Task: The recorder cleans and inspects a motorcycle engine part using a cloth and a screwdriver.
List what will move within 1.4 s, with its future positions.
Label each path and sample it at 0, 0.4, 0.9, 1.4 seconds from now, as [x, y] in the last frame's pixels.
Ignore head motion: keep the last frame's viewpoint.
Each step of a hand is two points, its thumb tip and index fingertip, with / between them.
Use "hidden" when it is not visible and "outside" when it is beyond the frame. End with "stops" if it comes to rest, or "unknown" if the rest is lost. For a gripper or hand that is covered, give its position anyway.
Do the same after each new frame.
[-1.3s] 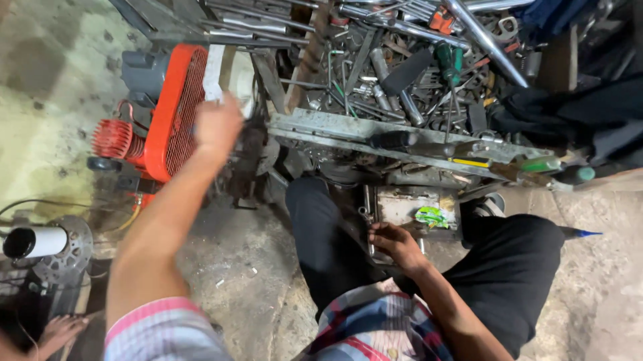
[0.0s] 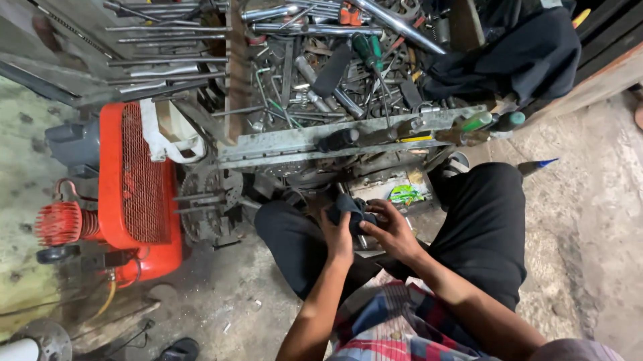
dark cloth: [349, 211] [359, 223] [384, 215] [349, 225]
metal engine part: [369, 236] [371, 243] [395, 244] [375, 247]
left hand: [348, 213]/[335, 204] [351, 218]/[336, 212] [382, 246]/[373, 228] [384, 271]/[375, 259]
right hand: [364, 227]/[367, 205] [376, 228]/[376, 220] [397, 197]/[397, 197] [363, 217]/[363, 217]

